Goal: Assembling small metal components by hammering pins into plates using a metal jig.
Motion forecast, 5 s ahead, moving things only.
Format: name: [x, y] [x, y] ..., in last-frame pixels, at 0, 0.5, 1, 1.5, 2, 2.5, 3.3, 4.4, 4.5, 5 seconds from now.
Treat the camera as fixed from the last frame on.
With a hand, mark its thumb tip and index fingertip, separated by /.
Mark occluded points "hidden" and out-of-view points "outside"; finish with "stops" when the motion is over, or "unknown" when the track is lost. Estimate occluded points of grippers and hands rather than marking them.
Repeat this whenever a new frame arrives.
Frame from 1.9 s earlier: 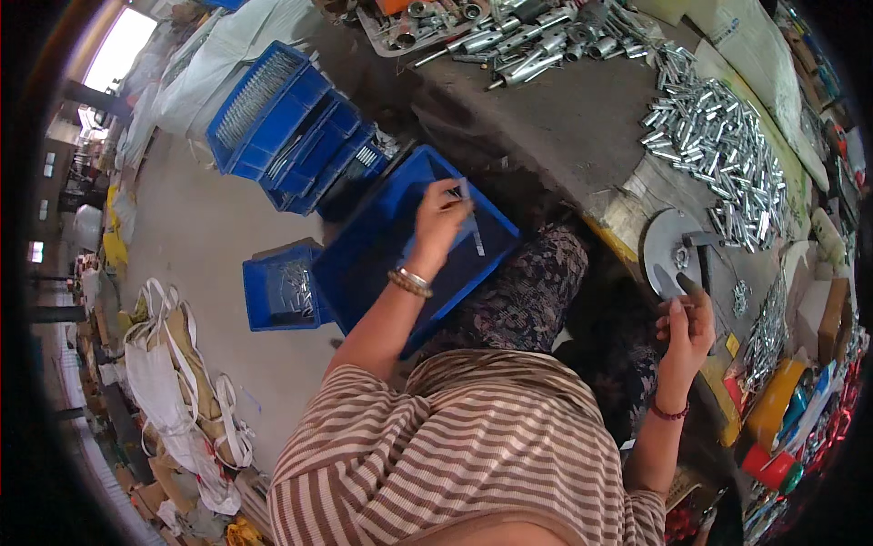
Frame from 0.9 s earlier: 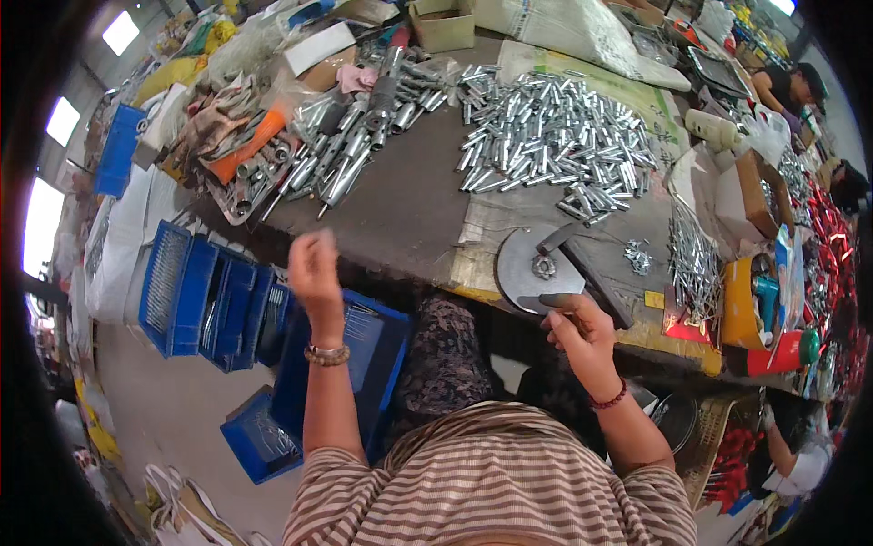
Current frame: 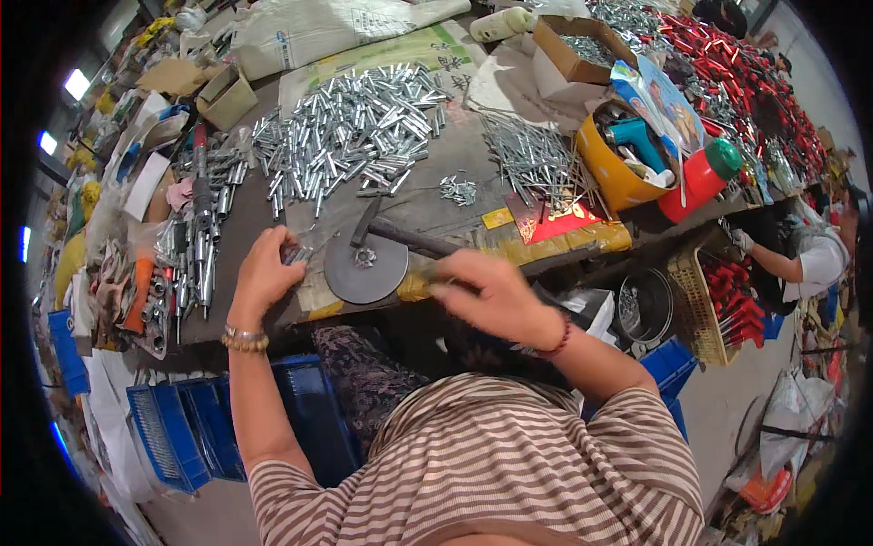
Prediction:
handful of metal sockets: [292, 253] [303, 271] [297, 272] stops
thin metal rod: hidden hidden [383, 271] [375, 279] [379, 278] [398, 274] [390, 278] hidden hidden [401, 271]
left hand: [299, 264]/[288, 247] [312, 274]/[304, 260] [322, 274]/[315, 265] [355, 292]/[350, 285] [357, 292]/[355, 279] stops
right hand: [438, 291]/[435, 276] [546, 191]/[540, 186] [407, 272]/[402, 269] [397, 278]/[395, 272] [398, 273]/[394, 269] [460, 211]/[459, 204] [391, 255]/[381, 248] [373, 282]/[342, 263] [376, 285]/[345, 267] [436, 257]/[420, 236]

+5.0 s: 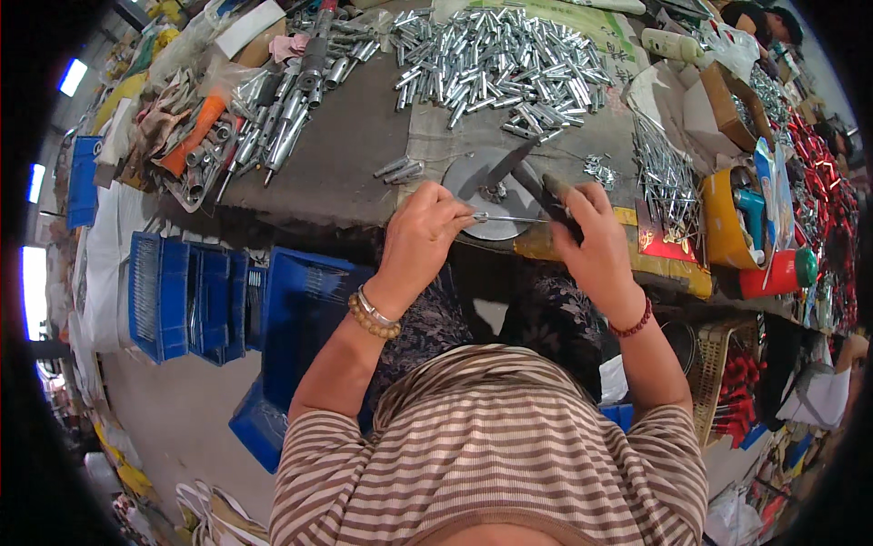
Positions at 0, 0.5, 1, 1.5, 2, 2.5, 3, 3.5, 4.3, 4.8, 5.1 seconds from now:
dark-handled hammer: [537, 188] [525, 209] [515, 221] [503, 225] [520, 190] [539, 206] stops
small metal socket: [479, 216] [477, 214] [475, 213] [477, 216] [479, 219] [477, 226] [329, 258] hidden hidden hidden hidden
thin metal rod: [518, 220] [524, 218] [530, 216] [517, 213] [506, 222] [491, 268] [359, 290] [338, 308] hidden hidden hidden
small metal socket: hidden hidden hidden hidden hidden hidden hidden hidden [403, 170] [444, 192] [477, 217]
right hand: [561, 224]/[557, 196] [551, 249]/[537, 233] [557, 254]/[544, 239] [552, 255]/[534, 240] [544, 224]/[544, 212] [497, 297]/[498, 277] [541, 241]/[536, 213] [547, 238]/[542, 216] [527, 262]/[520, 249] [660, 231]/[667, 220] [674, 193]/[678, 182]

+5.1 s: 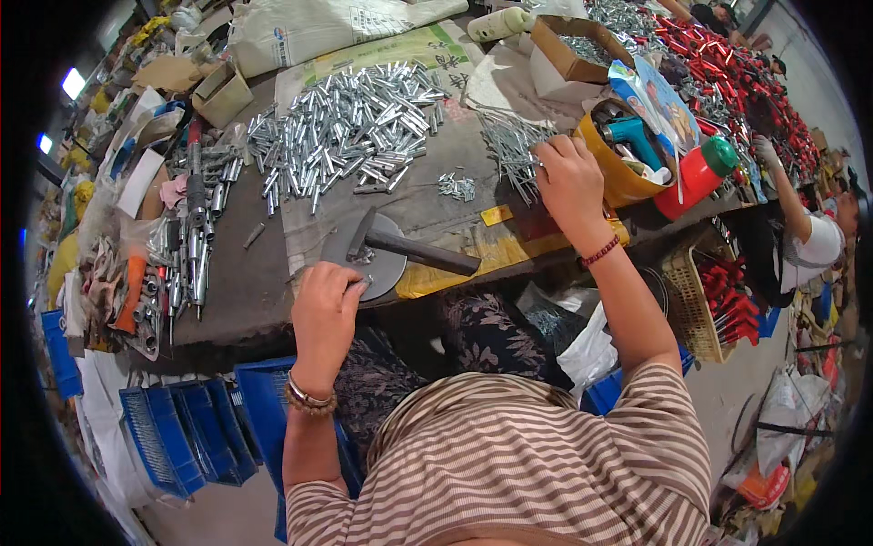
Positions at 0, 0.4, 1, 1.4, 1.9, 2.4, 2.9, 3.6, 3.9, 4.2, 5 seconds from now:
thin metal rod: hidden hidden hidden hidden hidden hidden [407, 256] [388, 271] [388, 273] [382, 276] [395, 273]
right hand: [542, 165]/[540, 154] [555, 166]/[558, 157] [559, 181]/[571, 163] [500, 184]/[503, 166] [520, 201]/[521, 186] [506, 200]/[508, 174] [448, 247]/[438, 238] [417, 266]/[411, 263] [412, 268]/[410, 262] [411, 271]/[401, 268] [465, 197]/[464, 193]

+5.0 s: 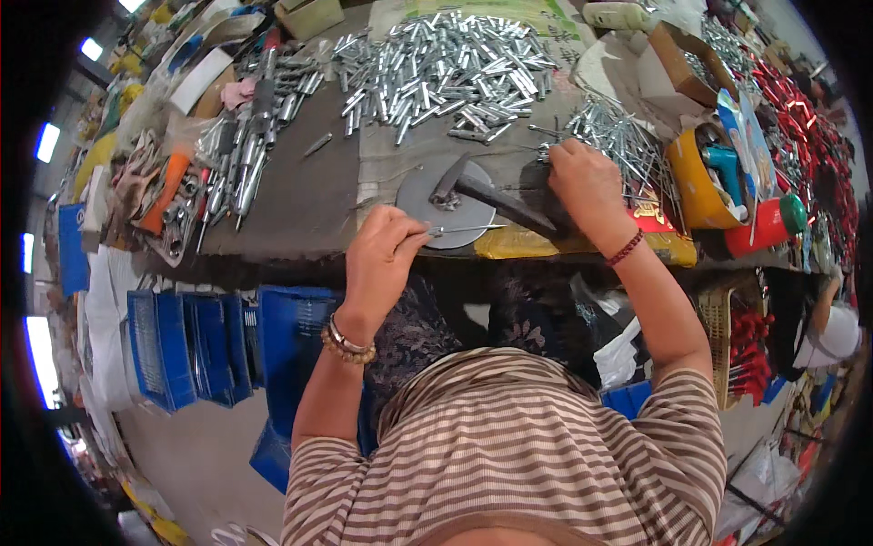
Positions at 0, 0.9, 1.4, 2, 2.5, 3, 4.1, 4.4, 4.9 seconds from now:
dark-handled hammer: [502, 203] [502, 203] [502, 203] [468, 214] [465, 220] [476, 189] stops
small metal socket: [434, 231] [436, 227] [440, 229] [438, 227] [433, 228] [438, 234] [310, 330] hidden hidden
thin metal rod: [472, 228] [462, 228] [456, 228] [466, 226] [465, 234] [465, 241] [341, 340] hidden hidden
left hand: [420, 238]/[419, 229] [427, 237]/[422, 230] [428, 237]/[424, 229] [424, 235]/[423, 226] [425, 235]/[421, 227] [425, 240]/[426, 225] [321, 327]/[307, 324] [324, 348]/[314, 347] [290, 330]/[289, 335]
right hand: [556, 172]/[557, 167] [454, 231]/[453, 219] [469, 227]/[464, 212] [510, 243]/[491, 219] [504, 249]/[487, 230] [487, 253]/[493, 241] [515, 217]/[507, 197] [508, 215]/[499, 196] [495, 236]/[487, 221]

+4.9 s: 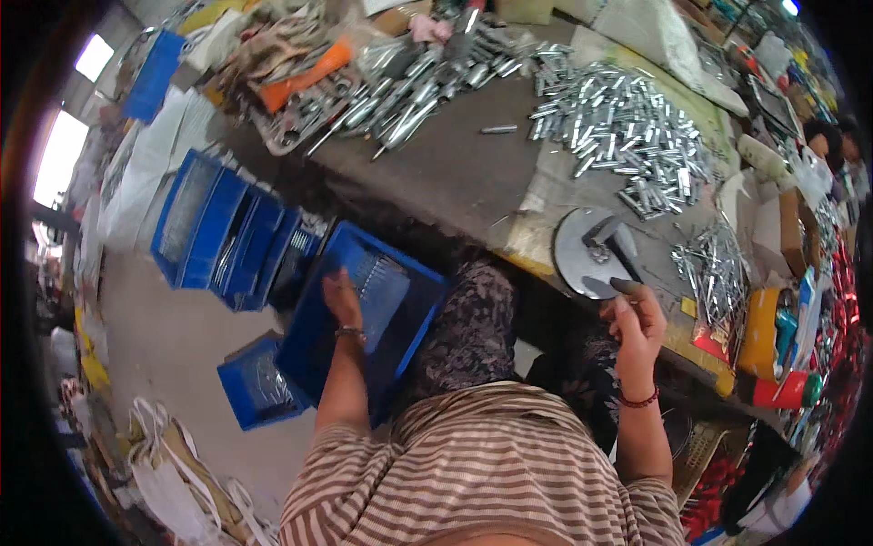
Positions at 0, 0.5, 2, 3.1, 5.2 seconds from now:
small metal socket: [499, 130] [508, 123] [576, 268] [588, 273] [591, 271]
thin metal rod: hidden hidden [599, 280] [617, 287] hidden
left hand: [349, 264]/[344, 268] [507, 132]/[507, 119] [568, 268]/[571, 260] [575, 269]/[582, 263] [577, 271]/[580, 262]
right hand: [619, 302]/[617, 286] [607, 304]/[605, 294] [618, 300]/[621, 293] [596, 181]/[598, 177] [604, 280]/[608, 248]

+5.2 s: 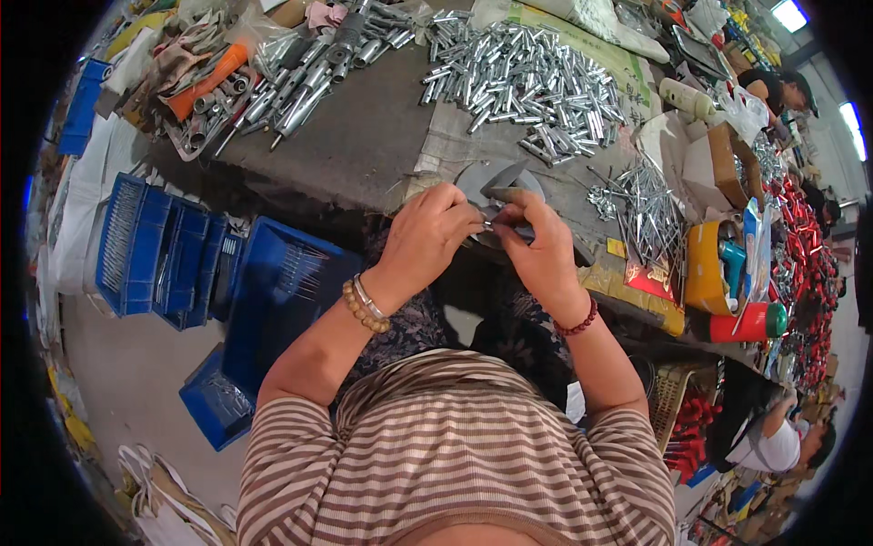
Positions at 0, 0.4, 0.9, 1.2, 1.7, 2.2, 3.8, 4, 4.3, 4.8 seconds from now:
dark-handled hammer: [518, 177] [518, 177] [529, 218] [520, 228] [522, 192] [539, 205] stops
thin metal rod: hidden [488, 231] [516, 240] [501, 230] [513, 229] [488, 268] hidden hidden hidden hidden
left hand: [472, 227]/[472, 217] [458, 223]/[458, 219] [462, 226]/[467, 215] [459, 224]/[464, 215] [462, 225]/[469, 215] [461, 241]/[458, 208] [288, 287]/[284, 282] [254, 281]/[261, 284] [358, 155]/[354, 151] [456, 124]/[457, 108]
right hand: [503, 230]/[499, 197] [502, 231]/[500, 206] [557, 255]/[554, 233] [555, 268]/[548, 255] [551, 231]/[549, 211] [493, 296]/[501, 279] [545, 246]/[544, 230] [520, 251]/[518, 239] [519, 258]/[513, 243] [598, 246]/[606, 229]

